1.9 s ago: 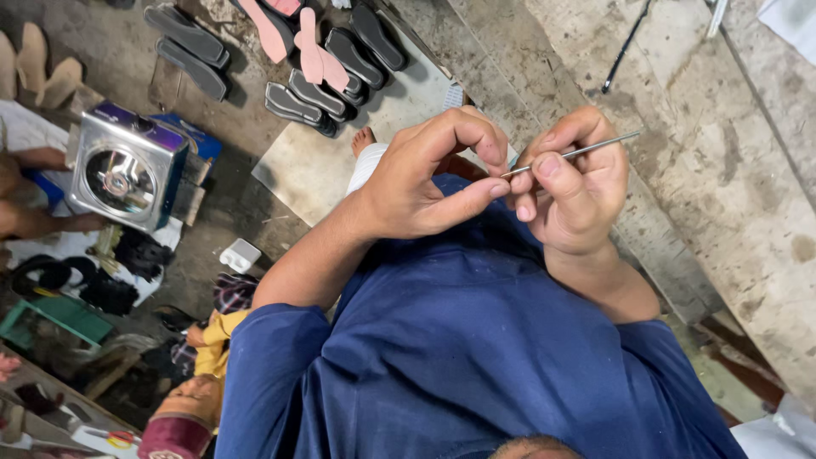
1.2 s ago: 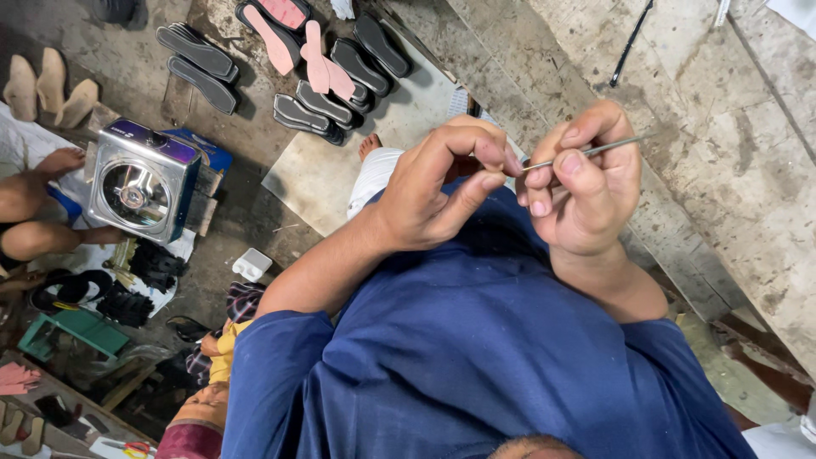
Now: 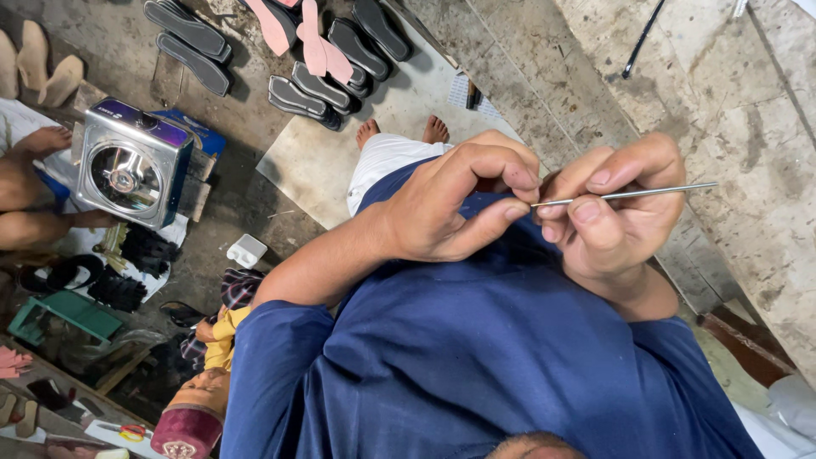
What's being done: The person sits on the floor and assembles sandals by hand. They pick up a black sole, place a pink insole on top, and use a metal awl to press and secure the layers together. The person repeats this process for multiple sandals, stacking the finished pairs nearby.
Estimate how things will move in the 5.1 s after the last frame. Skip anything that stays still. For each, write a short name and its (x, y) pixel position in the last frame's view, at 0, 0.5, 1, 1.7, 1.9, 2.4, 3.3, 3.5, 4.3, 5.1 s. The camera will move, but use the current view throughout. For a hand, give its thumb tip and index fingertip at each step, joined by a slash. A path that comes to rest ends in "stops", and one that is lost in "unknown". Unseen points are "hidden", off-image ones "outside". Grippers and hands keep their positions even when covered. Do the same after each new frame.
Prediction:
thin metal awl: (624, 195) (620, 234) (630, 191) (630, 221) (628, 219) (586, 217) (551, 203) (451, 183) (398, 122) (385, 65)
left hand: (523, 207)/(522, 173) (527, 198)/(516, 175) (516, 187)/(503, 175) (534, 196)/(514, 169) (525, 191)/(504, 178) (475, 99)/(482, 43) (479, 93)/(481, 35) (506, 118)/(531, 80) (249, 280)/(258, 248) (288, 93)/(293, 103)
right hand: (588, 192)/(605, 180) (560, 214)/(604, 197) (599, 182)/(626, 168) (578, 206)/(620, 192) (579, 209)/(616, 192) (531, 204)/(569, 186) (511, 187)/(531, 164) (426, 169)/(427, 163) (381, 119)/(380, 127) (380, 66)/(384, 77)

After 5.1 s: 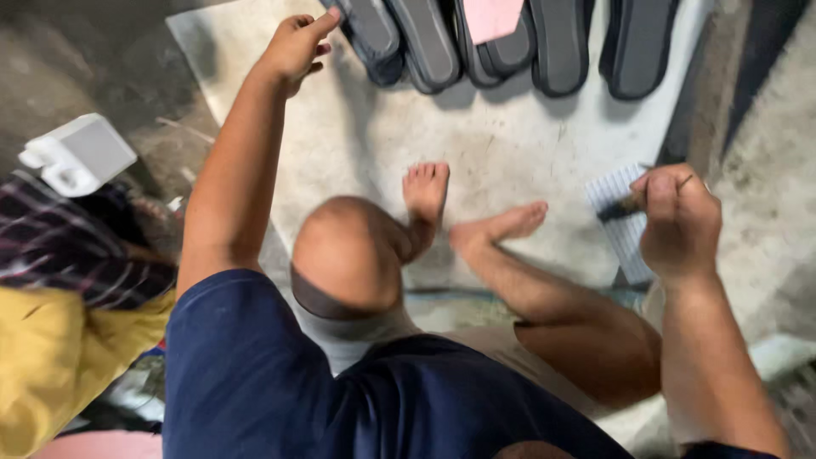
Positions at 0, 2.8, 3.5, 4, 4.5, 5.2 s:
thin metal awl: (678, 182) hidden hidden hidden hidden (621, 172)
stack of black soles: (637, 45) hidden (565, 147) (592, 138) (596, 135) (583, 127)

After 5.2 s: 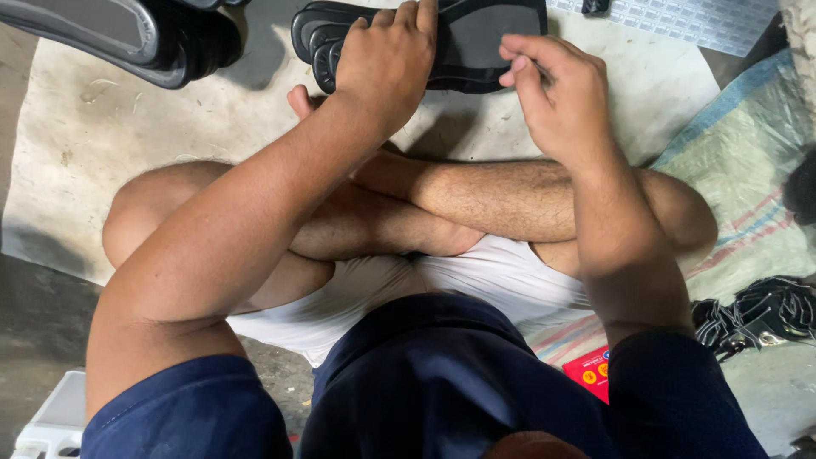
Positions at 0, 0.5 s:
thin metal awl: (529, 66) (526, 49)

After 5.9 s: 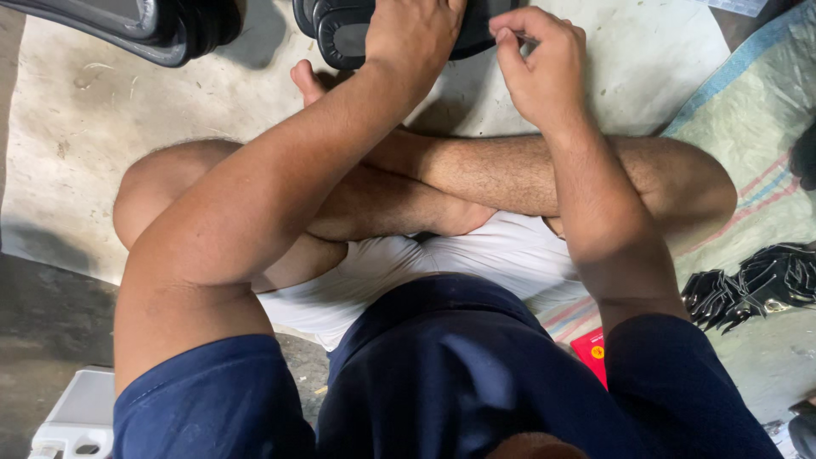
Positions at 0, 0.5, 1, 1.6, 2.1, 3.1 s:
thin metal awl: (523, 38) (591, 1) outside outside (568, 2) (507, 14)
stack of black soles: (408, 26) (412, 17) outside outside (390, 2) (391, 1)
black sole with grey centre: hidden hidden (447, 15) (482, 47) (521, 83) (521, 83)
left hand: (410, 53)/outside (425, 48)/outside (428, 13)/outside unknown
right hand: (503, 26)/(497, 18) outside outside outside outside (501, 12)/outside

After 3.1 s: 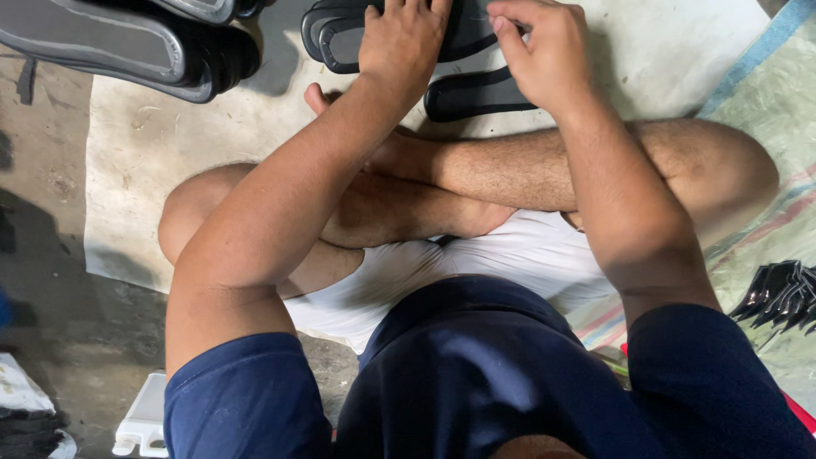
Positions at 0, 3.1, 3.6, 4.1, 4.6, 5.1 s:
thin metal awl: (510, 22) hidden hidden hidden outside outside
stack of black soles: (398, 28) hidden hidden (557, 99) (708, 21) outside
right hand: (503, 21)/(495, 8) (487, 29)/(484, 18) unknown

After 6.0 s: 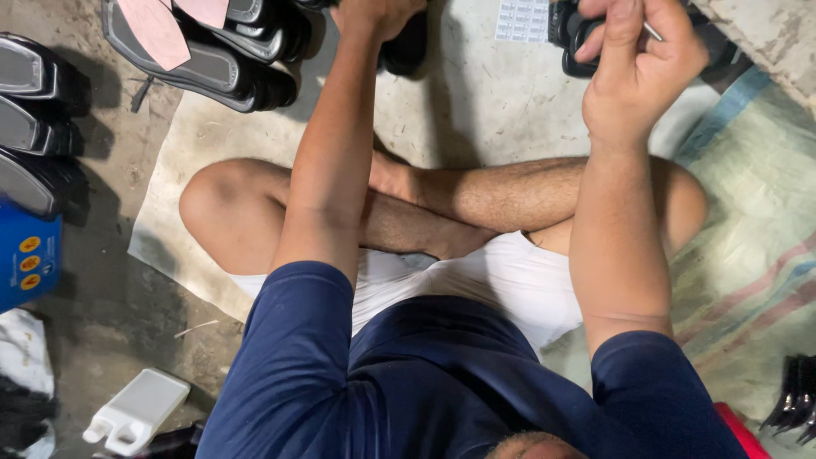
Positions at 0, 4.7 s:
thin metal awl: (644, 26) (708, 237)
right hand: outside (695, 239)/(707, 254)

